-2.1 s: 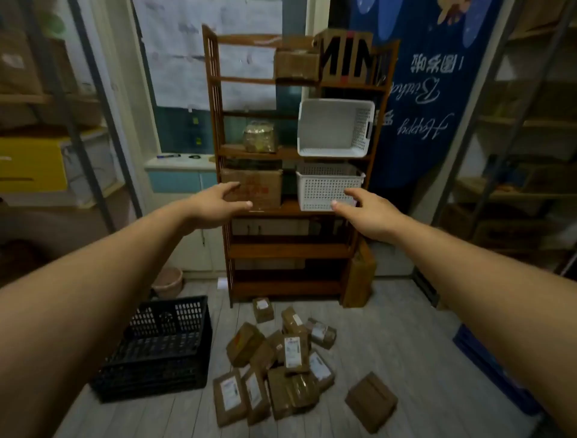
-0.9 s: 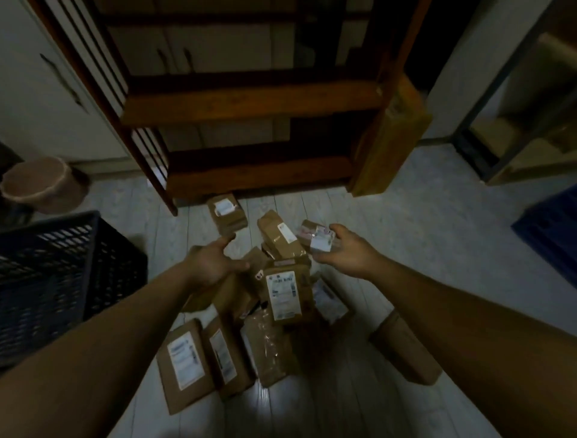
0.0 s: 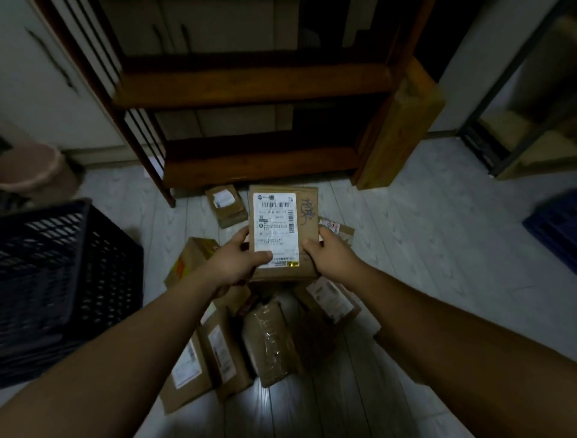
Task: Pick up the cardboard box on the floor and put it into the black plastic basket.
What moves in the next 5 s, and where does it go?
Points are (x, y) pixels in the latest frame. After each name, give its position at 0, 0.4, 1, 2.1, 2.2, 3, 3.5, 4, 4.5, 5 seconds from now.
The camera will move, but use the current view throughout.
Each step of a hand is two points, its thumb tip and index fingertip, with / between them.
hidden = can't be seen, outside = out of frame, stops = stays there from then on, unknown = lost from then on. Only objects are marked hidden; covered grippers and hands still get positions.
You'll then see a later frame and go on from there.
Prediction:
cardboard box with large white label and handwriting: (283, 232) outside hidden hidden outside outside (12, 290) outside outside outside
left hand: (272, 252)/(257, 226) outside unknown
right hand: (304, 237)/(303, 227) outside unknown

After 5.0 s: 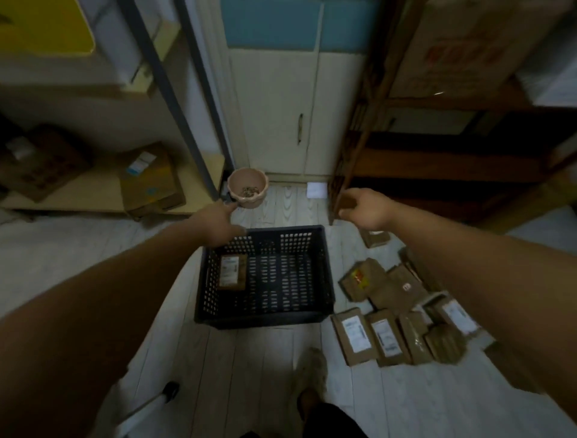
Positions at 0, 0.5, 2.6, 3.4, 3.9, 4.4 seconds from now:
small crumpled tape-wrapped cardboard box: (445, 344) (445, 344) (451, 340) outside outside (494, 187)
left hand: (248, 227)/(237, 199) (448, 263)/(420, 210) (450, 338)/(444, 328) outside outside (414, 247)/(371, 117)
right hand: (336, 212)/(340, 193) outside (458, 349)/(464, 341) outside outside outside

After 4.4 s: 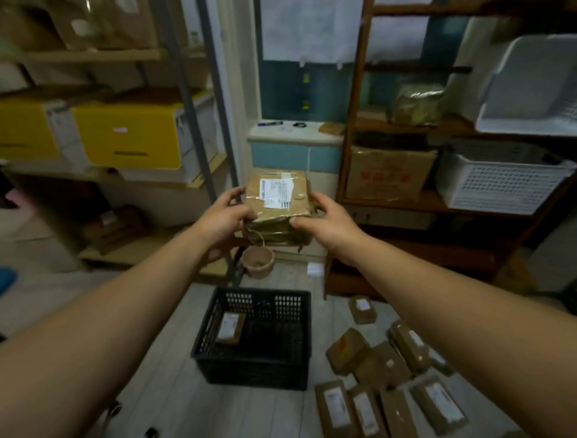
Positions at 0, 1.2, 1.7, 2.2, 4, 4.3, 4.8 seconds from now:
small crumpled tape-wrapped cardboard box: (279, 205) (235, 316) (229, 347) (229, 353) stops
left hand: (254, 216)/(252, 188) (228, 320)/(228, 303) (221, 349)/(221, 336) (223, 352)/(226, 334) (225, 341)/(234, 328) (225, 333)/(232, 316) (223, 291)/(223, 271)
right hand: (292, 221)/(306, 189) (234, 319)/(242, 302) (229, 352)/(243, 336) (234, 338)/(238, 346) (232, 359)/(234, 360) (239, 343)/(242, 345) (253, 290)/(265, 271)

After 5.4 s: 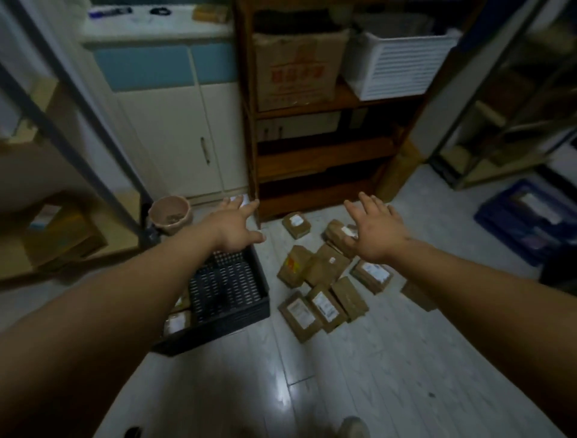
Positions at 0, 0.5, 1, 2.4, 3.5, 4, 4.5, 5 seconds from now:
long taped cardboard box with small labels: (349, 299) (349, 299) (349, 299) (355, 300) (480, 132) (432, 71) (216, 122) (162, 179)
left hand: (265, 233)/(255, 195) (411, 246)/(393, 213) (392, 259)/(372, 249) (353, 304)/(344, 299) (451, 90)/(433, 114) (371, 29)/(360, 50) (186, 150)/(161, 123) (153, 197)/(135, 184)
right hand: (338, 231)/(346, 194) (495, 247)/(495, 212) (433, 261)/(434, 239) (360, 303)/(361, 306) (495, 105)/(477, 98) (464, 15)/(435, 39) (255, 150)/(250, 108) (170, 210)/(178, 159)

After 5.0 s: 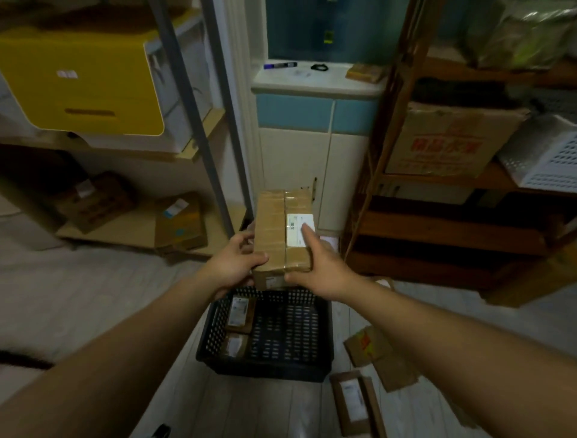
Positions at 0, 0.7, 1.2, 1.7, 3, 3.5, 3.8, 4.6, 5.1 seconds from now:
long taped cardboard box with small labels: (284, 237) (263, 310) (267, 317) stops
left hand: (270, 254)/(258, 232) (255, 328)/(255, 306) (257, 332)/(258, 319) (254, 332)/(257, 320) (439, 366)/(428, 307) outside outside (506, 404)/(511, 400) (476, 396)/(472, 392)
right hand: (281, 273)/(304, 219) (262, 328)/(273, 303) (266, 334)/(273, 314) (274, 335)/(274, 316) outside outside outside outside (494, 412)/(510, 412)

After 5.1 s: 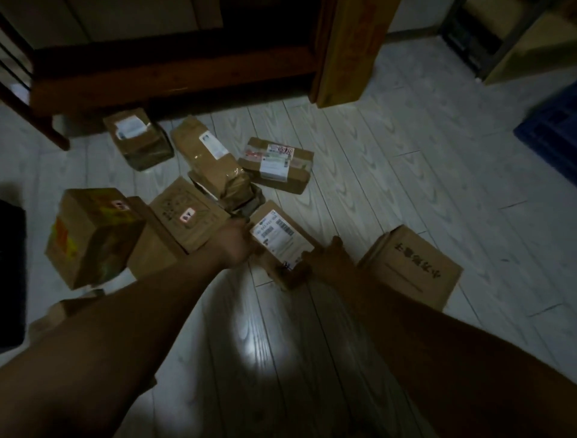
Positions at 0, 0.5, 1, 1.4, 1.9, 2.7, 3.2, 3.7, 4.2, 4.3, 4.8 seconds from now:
flat cardboard box with white label and blue mark: (282, 242) (281, 229) hidden hidden hidden hidden outside outside outside outside outside
left hand: (264, 240)/(260, 236) (247, 229)/(242, 214) unknown
right hand: (302, 252)/(333, 239) (306, 240)/(324, 220) unknown

